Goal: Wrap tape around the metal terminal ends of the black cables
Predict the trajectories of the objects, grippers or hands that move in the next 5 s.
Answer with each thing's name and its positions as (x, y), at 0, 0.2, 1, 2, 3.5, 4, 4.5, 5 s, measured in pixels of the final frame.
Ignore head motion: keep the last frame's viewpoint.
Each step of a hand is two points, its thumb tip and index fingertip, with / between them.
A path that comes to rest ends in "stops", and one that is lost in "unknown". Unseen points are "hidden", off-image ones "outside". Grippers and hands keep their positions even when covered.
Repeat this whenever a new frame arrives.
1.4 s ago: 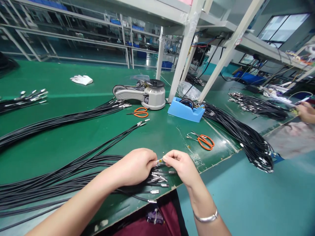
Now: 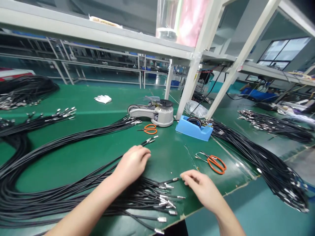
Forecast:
black cable with metal terminal: (147, 144) (143, 145) (150, 147) (148, 141) (150, 142) (152, 146) (154, 147) (154, 146)
left hand: (150, 157)/(151, 158) (138, 152)/(139, 153) (148, 149)/(150, 149) (147, 144)/(151, 145) (153, 144)/(152, 146) (154, 148)/(154, 150) (152, 150)/(152, 151) (151, 150)/(153, 152)
right hand: (183, 175)/(181, 179) (175, 159)/(171, 160) (153, 134)/(151, 133) (161, 119)/(161, 123) (157, 147)/(156, 151) (155, 150)/(155, 155) stops

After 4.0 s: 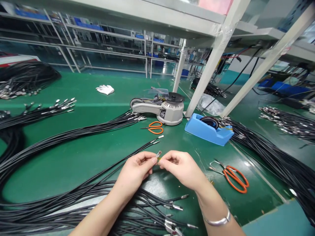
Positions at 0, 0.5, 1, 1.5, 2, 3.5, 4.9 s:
black cable with metal terminal: (157, 155) (159, 158) (160, 157) (161, 157) (158, 158) (152, 156) (151, 169)
small piece of yellow tape: (158, 160) (159, 160) (160, 159) (160, 159) (159, 157) (153, 155) (153, 167)
left hand: (159, 158)/(159, 160) (157, 162)/(157, 162) (156, 162)/(159, 164) (157, 163)/(164, 161) (156, 161)/(158, 164) (153, 157)/(152, 165) (151, 171)/(147, 180)
right hand: (161, 162)/(160, 167) (161, 162)/(160, 166) (162, 162)/(160, 166) (162, 161)/(161, 166) (159, 158)/(160, 163) (156, 157)/(156, 160) (158, 167)/(153, 164)

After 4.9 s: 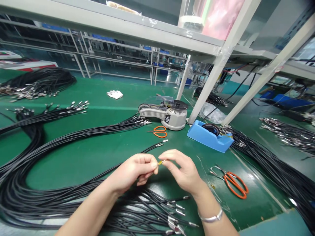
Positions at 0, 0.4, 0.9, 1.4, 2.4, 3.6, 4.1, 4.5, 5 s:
black cable with metal terminal: (159, 163) (165, 161) (163, 165) (164, 168) (172, 180) hidden hidden hidden hidden
black cable with metal terminal: (154, 147) (154, 147) (154, 147) (154, 147) (154, 147) (163, 153) (163, 155) (163, 157) (164, 159)
small piece of yellow tape: (160, 163) (166, 161) (166, 163) (165, 166) (173, 180) hidden hidden hidden hidden
left hand: (159, 166)/(154, 174) (166, 165)/(165, 173) (165, 167)/(166, 169) (164, 171)/(163, 181) (174, 183)/(172, 196) (161, 155)/(165, 158) unknown
right hand: (165, 163)/(160, 160) (168, 157)/(168, 162) (170, 161)/(169, 162) (168, 164)/(170, 167) (174, 180)/(177, 184) (167, 149)/(169, 149) (168, 104)/(167, 106) (166, 104)/(166, 105) (176, 151)/(175, 155)

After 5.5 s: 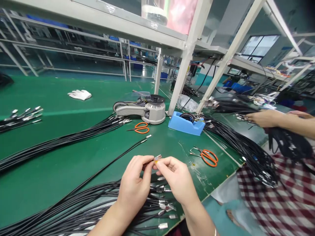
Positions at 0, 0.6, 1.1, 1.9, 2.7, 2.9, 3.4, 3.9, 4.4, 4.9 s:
black cable with metal terminal: (155, 159) (154, 158) (153, 158) (153, 156) (149, 155) (149, 155) (142, 151) (149, 155) stops
small piece of yellow tape: (156, 162) (155, 159) (154, 159) (153, 158) (152, 156) (152, 156) (140, 149) (151, 154) stops
left hand: (152, 164)/(155, 161) (149, 164)/(156, 164) (148, 165)/(155, 163) (148, 163)/(154, 157) (147, 162)/(150, 159) (148, 160)/(150, 159) (144, 154)/(145, 161) (146, 160)/(149, 162) (150, 157)/(148, 165) (149, 157)/(148, 164)
right hand: (157, 163)/(156, 166) (155, 160)/(156, 165) (155, 159)/(155, 165) (153, 160)/(154, 164) (153, 159)/(156, 158) (154, 159)/(154, 162) (158, 160)/(157, 162) (152, 158)/(153, 160) stops

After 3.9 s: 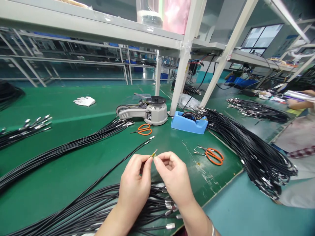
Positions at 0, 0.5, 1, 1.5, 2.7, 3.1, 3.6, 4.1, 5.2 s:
black cable with metal terminal: (152, 155) (152, 157) (152, 157) (152, 162) (170, 178) (169, 181) (166, 182) (164, 178) (171, 176)
small piece of yellow tape: (154, 155) (153, 156) (153, 156) (153, 161) (171, 177) (172, 180) (171, 181) (170, 176) (174, 175)
left hand: (150, 161)/(152, 163) (153, 157)/(151, 166) (152, 157)/(152, 165) (152, 164)/(147, 175) (169, 178)/(171, 187) (165, 183)/(168, 186) (160, 184)/(162, 176) (148, 188)/(151, 184) (173, 176)/(169, 185)
right hand: (155, 159)/(157, 161) (157, 158)/(156, 162) (156, 158)/(155, 162) (156, 162)/(156, 161) (178, 177)/(177, 180) (180, 184)/(178, 181) (178, 181)/(176, 181) (175, 175)/(176, 178) (177, 172)/(177, 176)

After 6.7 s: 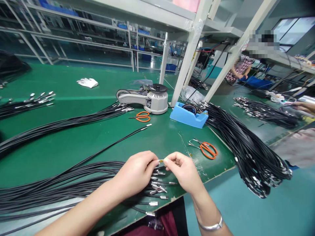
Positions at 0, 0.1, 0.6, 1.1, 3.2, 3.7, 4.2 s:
black cable with metal terminal: (159, 161) (161, 162) (161, 163) (161, 168) hidden hidden hidden
black cable with metal terminal: (144, 127) (144, 127) (144, 127) (144, 127) hidden hidden (138, 133)
small piece of yellow tape: hidden hidden hidden hidden hidden (152, 81) (141, 114)
left hand: (159, 160)/(158, 167) (161, 161)/(161, 169) (161, 162)/(160, 170) (151, 144)/(152, 149) unknown
right hand: (164, 161)/(165, 165) (164, 162)/(165, 165) (165, 161)/(165, 165) (170, 162)/(169, 166) (141, 86)/(142, 88) (152, 83)/(153, 81) (144, 110)/(143, 113)

